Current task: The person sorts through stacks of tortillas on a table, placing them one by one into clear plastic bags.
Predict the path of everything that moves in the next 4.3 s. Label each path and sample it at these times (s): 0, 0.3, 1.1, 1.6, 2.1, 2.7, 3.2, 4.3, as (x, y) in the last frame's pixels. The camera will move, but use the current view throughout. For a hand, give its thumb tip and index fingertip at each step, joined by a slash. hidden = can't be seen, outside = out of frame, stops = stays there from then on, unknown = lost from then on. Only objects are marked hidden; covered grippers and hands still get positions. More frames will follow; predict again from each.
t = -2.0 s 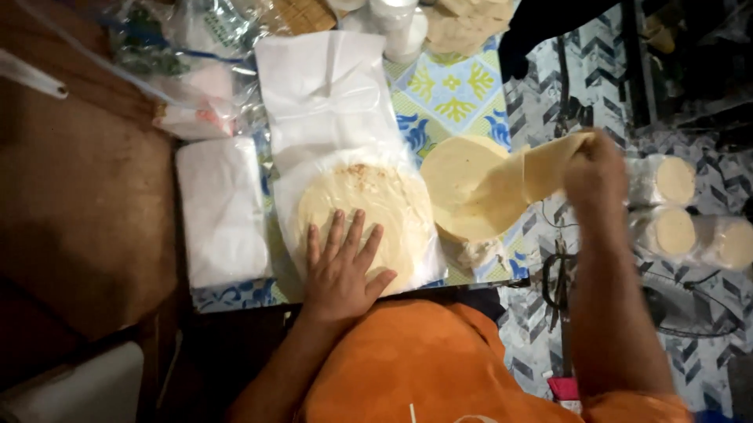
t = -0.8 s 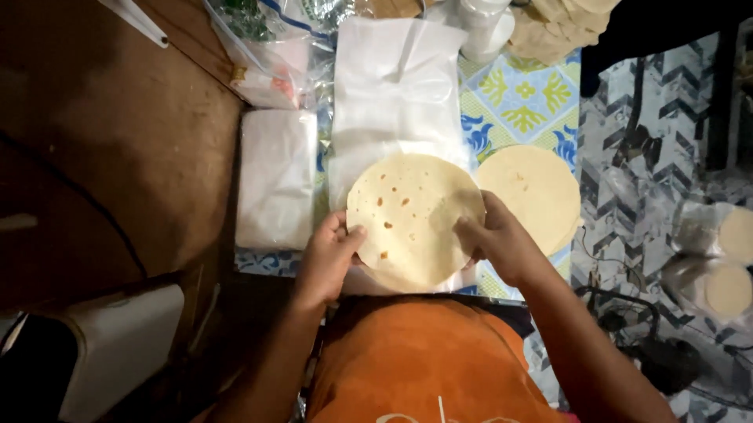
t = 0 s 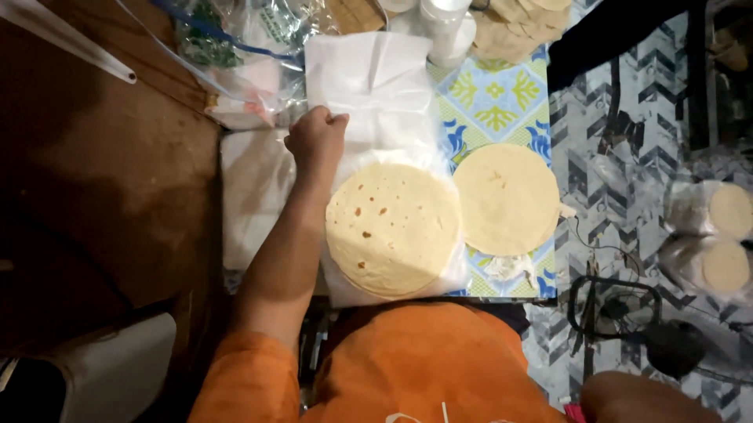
clear plastic sheet: (371, 108) (373, 90) (387, 234) (379, 238) (379, 239) (381, 235) (387, 239) (387, 239)
clear plastic sheet: hidden hidden hidden hidden hidden hidden (574, 273) (492, 299)
left hand: (345, 117)/(330, 121) (362, 122)/(348, 122) (317, 243)/(317, 245) (311, 253)/(318, 262) (323, 268)/(319, 281) (302, 263)/(310, 264) (320, 280)/(319, 279) (419, 296)/(419, 254)
right hand: (605, 287)/(583, 259) (508, 164)/(486, 153) (434, 226)/(466, 201) (380, 270)/(374, 228) (374, 282)/(364, 238) (384, 266)/(366, 229) (567, 242)/(561, 233) (471, 261)/(474, 255)

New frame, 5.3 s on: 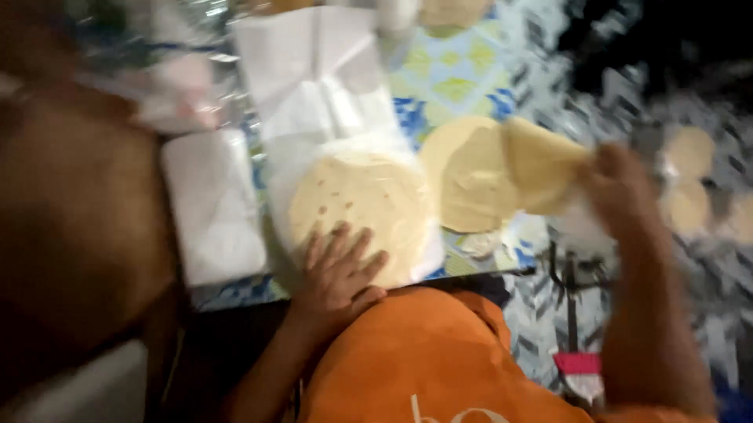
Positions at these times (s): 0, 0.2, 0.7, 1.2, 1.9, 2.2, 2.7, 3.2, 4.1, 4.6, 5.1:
tortilla with tiny dots: (544, 167) (573, 165) (346, 197) (353, 211) (351, 204) stops
tortilla with orange blisters: (468, 176) (468, 176) (468, 176) (468, 176) (468, 176) (468, 176) (468, 176) (468, 176) (468, 176) (468, 176) (470, 155)
clear plastic sheet: (579, 221) (599, 241) (443, 248) (438, 251) (420, 204) (374, 198) (377, 199) (361, 167) (347, 205) (351, 210) (351, 210)
left hand: (385, 292)/(382, 252) (345, 263)/(353, 254) (289, 219)/(307, 215) (318, 248)/(296, 226) (319, 237)/(290, 211) (379, 236)/(366, 212) (311, 198)/(309, 186) (304, 172)/(301, 180) (298, 254)/(289, 220) (393, 214)/(376, 168) (386, 207)/(393, 206)
right hand: (578, 166)/(585, 163) (560, 163)/(579, 125) (387, 208)/(392, 164) (404, 214)/(384, 183) (435, 169)/(436, 134) (413, 182)/(419, 158) (451, 166)/(440, 168) (436, 139)/(407, 151) (406, 205)/(389, 169) (450, 196)/(458, 178) (468, 181)/(466, 174)

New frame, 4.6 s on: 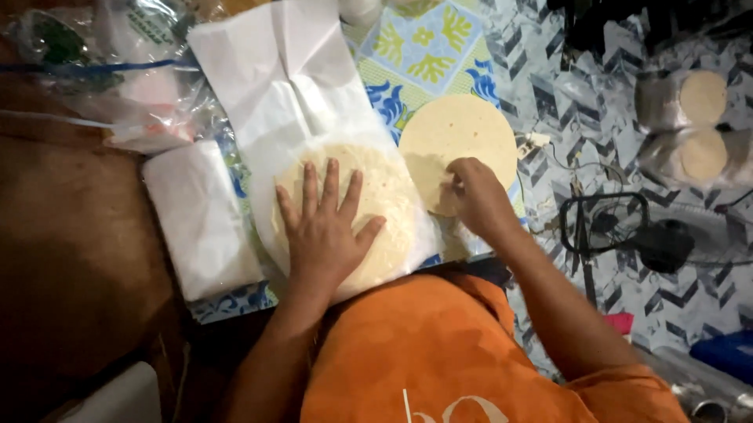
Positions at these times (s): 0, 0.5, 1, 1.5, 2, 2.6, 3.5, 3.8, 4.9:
tortilla with orange blisters: (458, 153) (458, 151) (476, 152) (526, 60) (347, 216) (348, 207) (354, 201) stops
clear plastic sheet: hidden hidden hidden hidden hidden hidden (288, 74) (222, 31) (363, 126)
left hand: (382, 222)/(360, 176) (364, 230)/(372, 227) (378, 253)/(384, 227) (376, 239)/(357, 200) (230, 231)/(286, 205) (275, 213)/(277, 218) (230, 91)/(230, 101) (238, 83)/(209, 95) (211, 115)/(281, 92)
right hand: (442, 194)/(448, 175) (459, 175)/(457, 167) (514, 126)/(509, 131) (581, 35)/(573, 35) (397, 179)/(381, 160) (377, 199)/(403, 162) (420, 165)/(417, 158) (401, 129)/(367, 153) (427, 113)/(420, 50)

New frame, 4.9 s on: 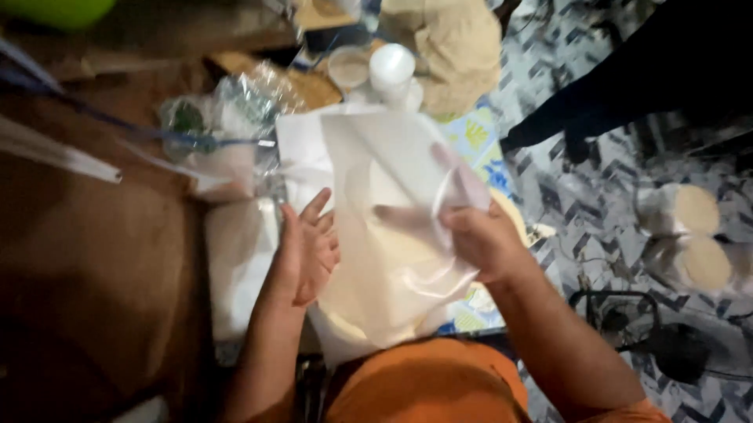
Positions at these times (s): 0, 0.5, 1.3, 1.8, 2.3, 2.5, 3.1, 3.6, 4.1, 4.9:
pale speckled tortilla: (511, 223) (511, 223) (511, 223) (511, 223) (511, 223) (511, 223) (511, 223) (511, 223) (479, 231) (451, 218)
clear plastic sheet: (394, 223) (363, 252) (373, 276) (363, 275) (363, 278) (364, 278) (370, 273) stops
clear plastic sheet: hidden hidden hidden hidden hidden hidden (539, 305) (483, 323) (501, 299) (517, 310)
left hand: (278, 205)/(331, 190) (314, 264)/(309, 270) (326, 330)/(329, 348) (322, 340)/(325, 351) (331, 346)/(327, 369) (324, 346)/(328, 364) (361, 300)/(351, 277) (413, 322)/(391, 273) (400, 327)/(390, 283) (332, 296)/(339, 276)
right hand: (448, 221)/(445, 172) (403, 238)/(416, 221) (408, 268)/(428, 227) (346, 333)/(327, 284) (353, 313)/(331, 282) (357, 299)/(336, 269) (513, 260)/(510, 257) (457, 287)/(462, 282) (487, 255)/(497, 230) (473, 219)/(463, 184)

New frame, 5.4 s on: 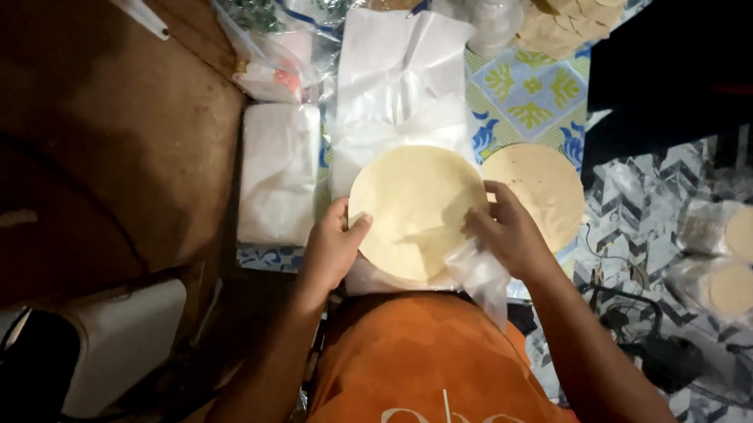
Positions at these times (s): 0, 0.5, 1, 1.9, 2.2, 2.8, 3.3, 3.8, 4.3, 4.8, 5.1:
tortilla with reddish flecks: (533, 196) (533, 196) (533, 196) (533, 196) (533, 196) (533, 196) (533, 196) (533, 196) (533, 196) (575, 206) (547, 209)
clear plastic sheet: (480, 276) (489, 247) (498, 268) (434, 240) (435, 226) (428, 212) (421, 220) (450, 209) stops
left hand: (368, 219)/(359, 206) (440, 261)/(420, 204) (484, 288)/(462, 255) (331, 191)/(355, 188) (358, 222)/(355, 202) (361, 241)/(356, 184) (357, 256)/(352, 206) (397, 218)/(403, 179) (463, 296)/(471, 242) (472, 239)/(479, 230) (491, 239)/(497, 206)
right hand: (472, 213)/(475, 189) (542, 175)/(513, 185) (506, 198)/(471, 225) (481, 305)/(469, 184) (472, 200)/(460, 190) (472, 174)/(473, 182) (468, 211)/(471, 177) (499, 230)/(507, 214) (498, 253)/(500, 243) (578, 209)/(576, 209) (546, 217)/(585, 205)

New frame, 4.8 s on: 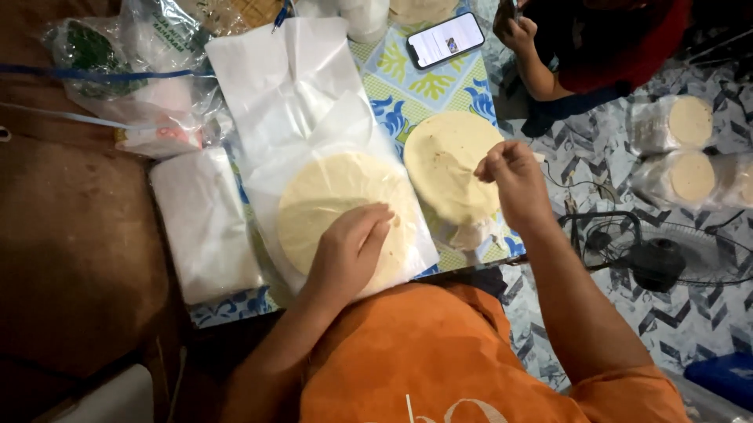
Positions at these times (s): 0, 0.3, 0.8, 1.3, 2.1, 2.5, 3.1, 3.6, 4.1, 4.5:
tortilla with reddish flecks: (454, 166) (452, 170) (445, 176) (428, 165) (469, 190) (476, 181) (456, 183) stops
tortilla with long brown mark: hidden hidden (436, 177) (422, 166) (428, 179) (405, 203) (351, 227) (349, 230) (345, 227) (341, 226)
left hand: (392, 226)/(396, 215) (416, 217)/(409, 183) (422, 199)/(430, 188) (435, 200)/(437, 192) (405, 187)/(402, 184) (385, 161)/(375, 163) (288, 207)/(293, 174) (289, 253)/(285, 222) (299, 253)/(288, 225) (389, 237)/(370, 195)
right hand: (489, 155)/(487, 156) (472, 170)/(503, 145) (466, 195)/(465, 180) (435, 212)/(444, 190) (498, 183)/(494, 182) (530, 169)/(529, 165) (395, 220)/(380, 198) (397, 213)/(398, 175) (388, 197)/(401, 159) (309, 80)/(308, 85)

